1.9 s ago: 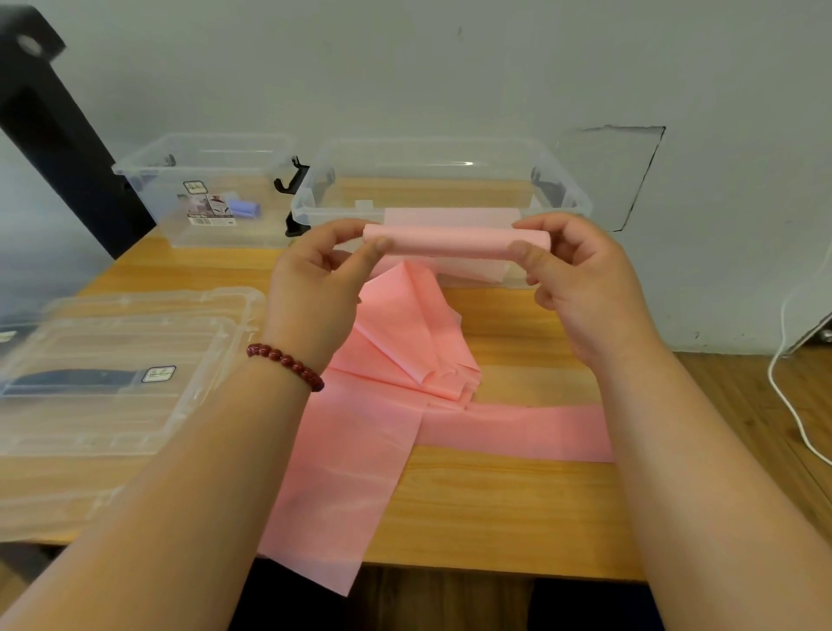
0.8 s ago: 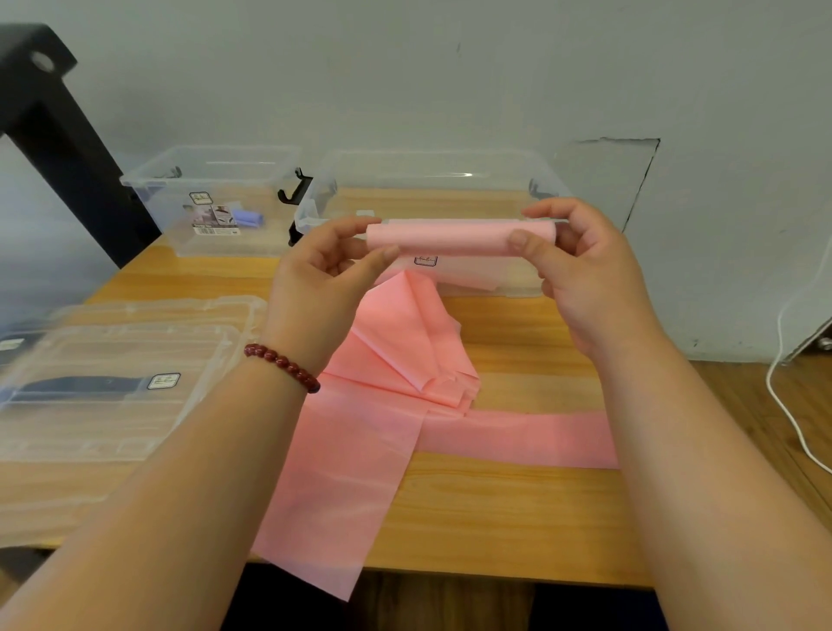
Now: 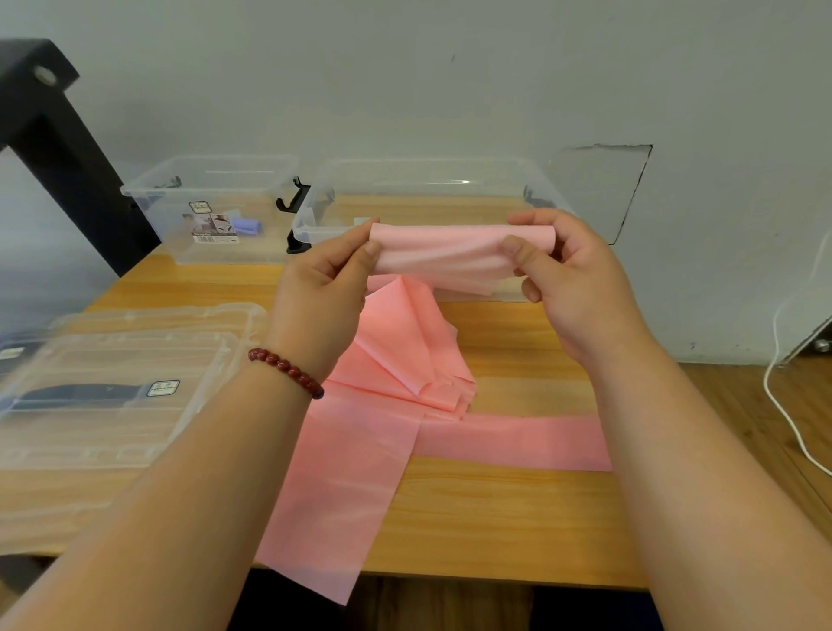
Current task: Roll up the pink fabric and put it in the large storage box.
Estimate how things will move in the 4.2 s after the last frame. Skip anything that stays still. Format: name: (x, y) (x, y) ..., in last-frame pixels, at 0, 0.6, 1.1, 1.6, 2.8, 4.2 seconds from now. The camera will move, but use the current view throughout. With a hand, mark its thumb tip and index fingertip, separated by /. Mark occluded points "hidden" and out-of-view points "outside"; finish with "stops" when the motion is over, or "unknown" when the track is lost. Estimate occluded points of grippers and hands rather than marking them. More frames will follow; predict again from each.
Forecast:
pink fabric roll: (462, 245) (455, 240) (447, 224) (449, 212) (442, 216) (444, 221)
left hand: (368, 242)/(375, 214) (364, 233)/(371, 217) (371, 219)/(368, 211) (379, 215)/(374, 177) (378, 213)/(371, 186) (377, 216)/(373, 186)
right hand: (502, 235)/(506, 219) (500, 242)/(508, 222) (496, 234)/(509, 201) (511, 198)/(527, 173) (510, 201)/(516, 187) (514, 193)/(512, 196)

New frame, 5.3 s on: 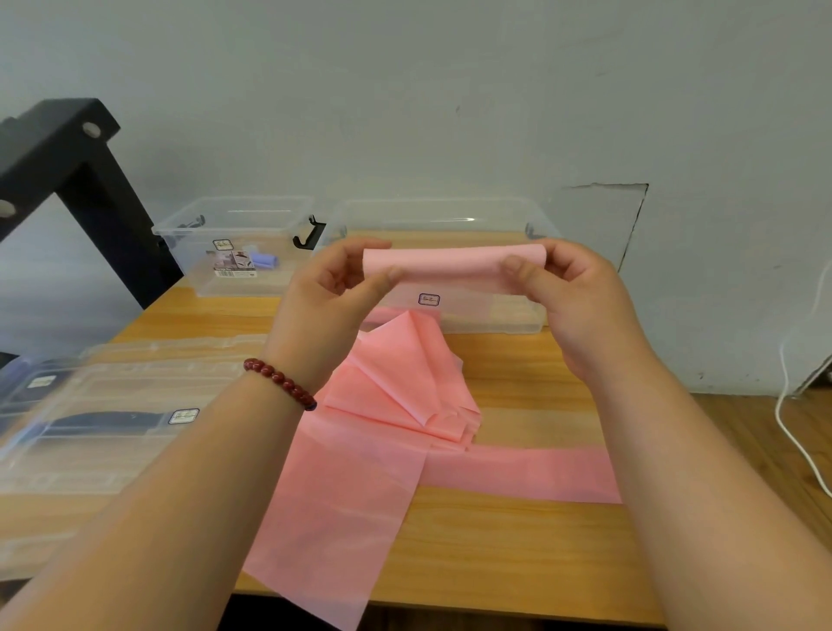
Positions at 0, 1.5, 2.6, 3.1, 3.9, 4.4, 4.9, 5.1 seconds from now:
pink fabric roll: (452, 263) (439, 272) (443, 276) (439, 277) (431, 278) (430, 275) (418, 266) (408, 261)
left hand: (396, 264)/(396, 242) (388, 241)/(383, 227) (385, 258)/(391, 257) (392, 261)/(385, 250) (395, 263)/(384, 245) (385, 270)/(380, 243) (377, 269)/(367, 238) (368, 267)/(359, 235)
right hand: (502, 257)/(505, 258) (489, 244)/(493, 238) (475, 268)/(483, 249) (469, 273)/(480, 254) (454, 279)/(464, 251) (454, 277)/(464, 267) (438, 270)/(445, 255) (435, 261)/(437, 264)

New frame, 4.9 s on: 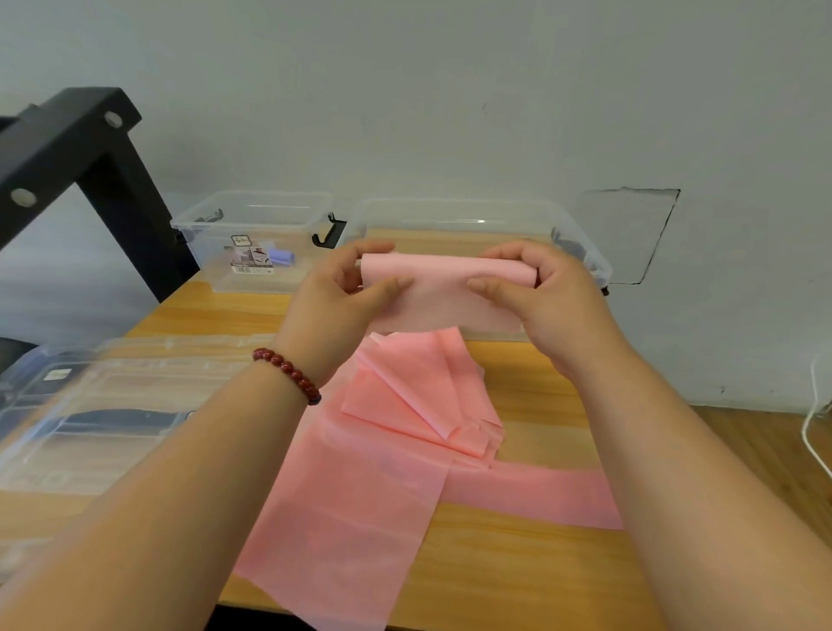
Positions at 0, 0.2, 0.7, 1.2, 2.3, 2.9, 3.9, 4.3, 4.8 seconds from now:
pink fabric roll: (449, 273) (437, 267) (412, 249) (407, 233) (435, 220) (418, 230) (402, 253) (400, 275) (399, 291)
left hand: (406, 275)/(396, 242) (395, 272)/(387, 238) (380, 246)/(376, 233) (372, 232)/(365, 210) (391, 271)/(394, 265) (381, 285)/(383, 277) (351, 273)/(352, 235) (344, 247)/(355, 219) (352, 229)/(363, 215)
right hand: (470, 278)/(478, 263) (466, 268)/(468, 271) (429, 262)/(436, 244) (422, 253)/(425, 228) (449, 229)/(449, 222) (432, 239)/(435, 230) (408, 263)/(412, 255) (407, 280)/(408, 274) (408, 299)/(405, 292)

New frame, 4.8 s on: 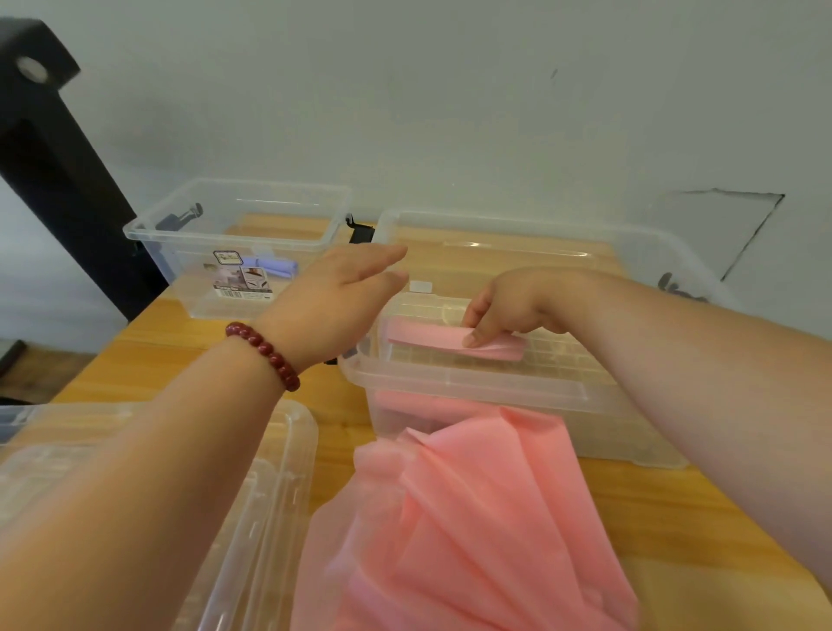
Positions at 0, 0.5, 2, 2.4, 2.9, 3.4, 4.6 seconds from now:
pink fabric roll: (455, 340) (453, 342) (456, 363) stops
right hand: (465, 349)/(459, 336) (461, 350)/(456, 338) (463, 364)/(450, 357) (464, 371)/(449, 363) (462, 365)/(452, 360) (450, 329)/(440, 321) (464, 360)/(457, 350)

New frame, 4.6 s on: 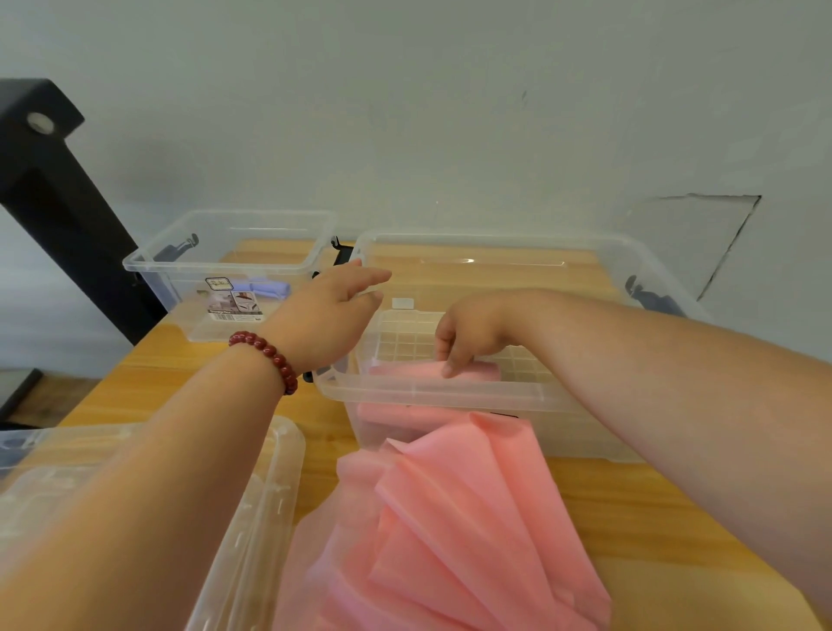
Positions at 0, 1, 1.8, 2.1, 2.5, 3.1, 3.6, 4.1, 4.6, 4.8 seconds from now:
pink fabric roll: (433, 373) (436, 384) (432, 391) (429, 388) (430, 381) (436, 383) stops
left hand: (375, 283)/(391, 260) (377, 284)/(394, 261) (343, 314)/(405, 276) (343, 314)/(405, 276) (344, 312)/(402, 275) (348, 308)/(393, 273) (373, 292)/(404, 258) (401, 336)/(435, 295) (469, 449)/(496, 398) (482, 495)/(505, 440)
right hand: (443, 371)/(438, 361) (434, 374)/(429, 371) (441, 384)/(425, 379) (438, 387)/(428, 379) (434, 382)/(422, 373) (423, 353)/(413, 349) (414, 325)/(408, 324) (442, 348)/(439, 352) (526, 431)/(516, 418) (537, 499)/(531, 468)

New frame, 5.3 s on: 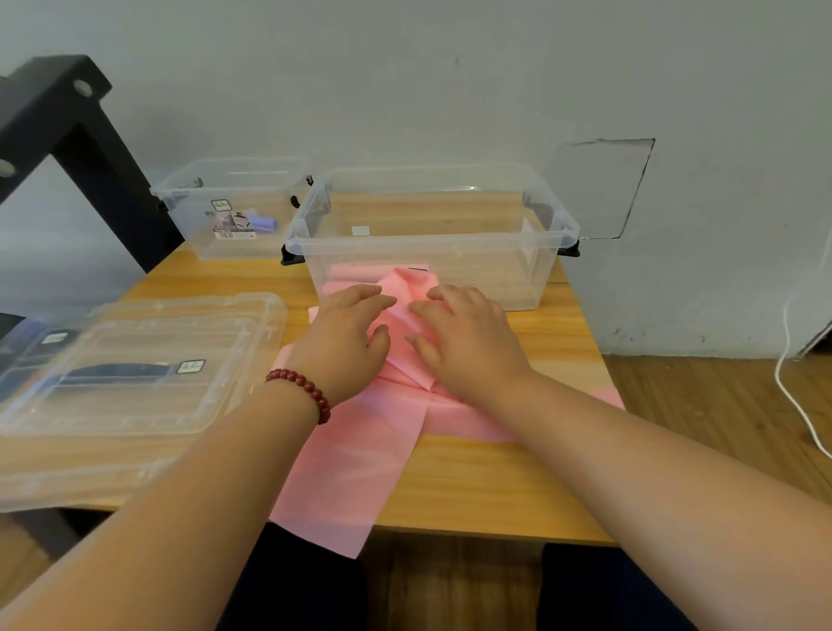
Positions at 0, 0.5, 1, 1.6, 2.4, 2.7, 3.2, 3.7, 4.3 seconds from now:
loosely folded pink fabric strip: (400, 336) (405, 333) (407, 333) (407, 322) (412, 326) (412, 321) (421, 308) (415, 318) (434, 306)
left hand: (381, 322)/(392, 292) (386, 308)/(379, 278) (379, 277)/(385, 285) (373, 277)/(374, 264) (395, 262)/(392, 276) (379, 230)/(389, 245) (366, 204)/(369, 180) (392, 211)/(405, 183) (378, 292)/(382, 304)
right hand: (410, 338)/(413, 312) (436, 317)/(423, 301) (430, 279)/(427, 279) (464, 244)/(465, 234) (455, 247)/(455, 258) (459, 227)/(458, 241) (493, 183)/(484, 183) (417, 213)/(429, 169) (479, 184)/(478, 197)

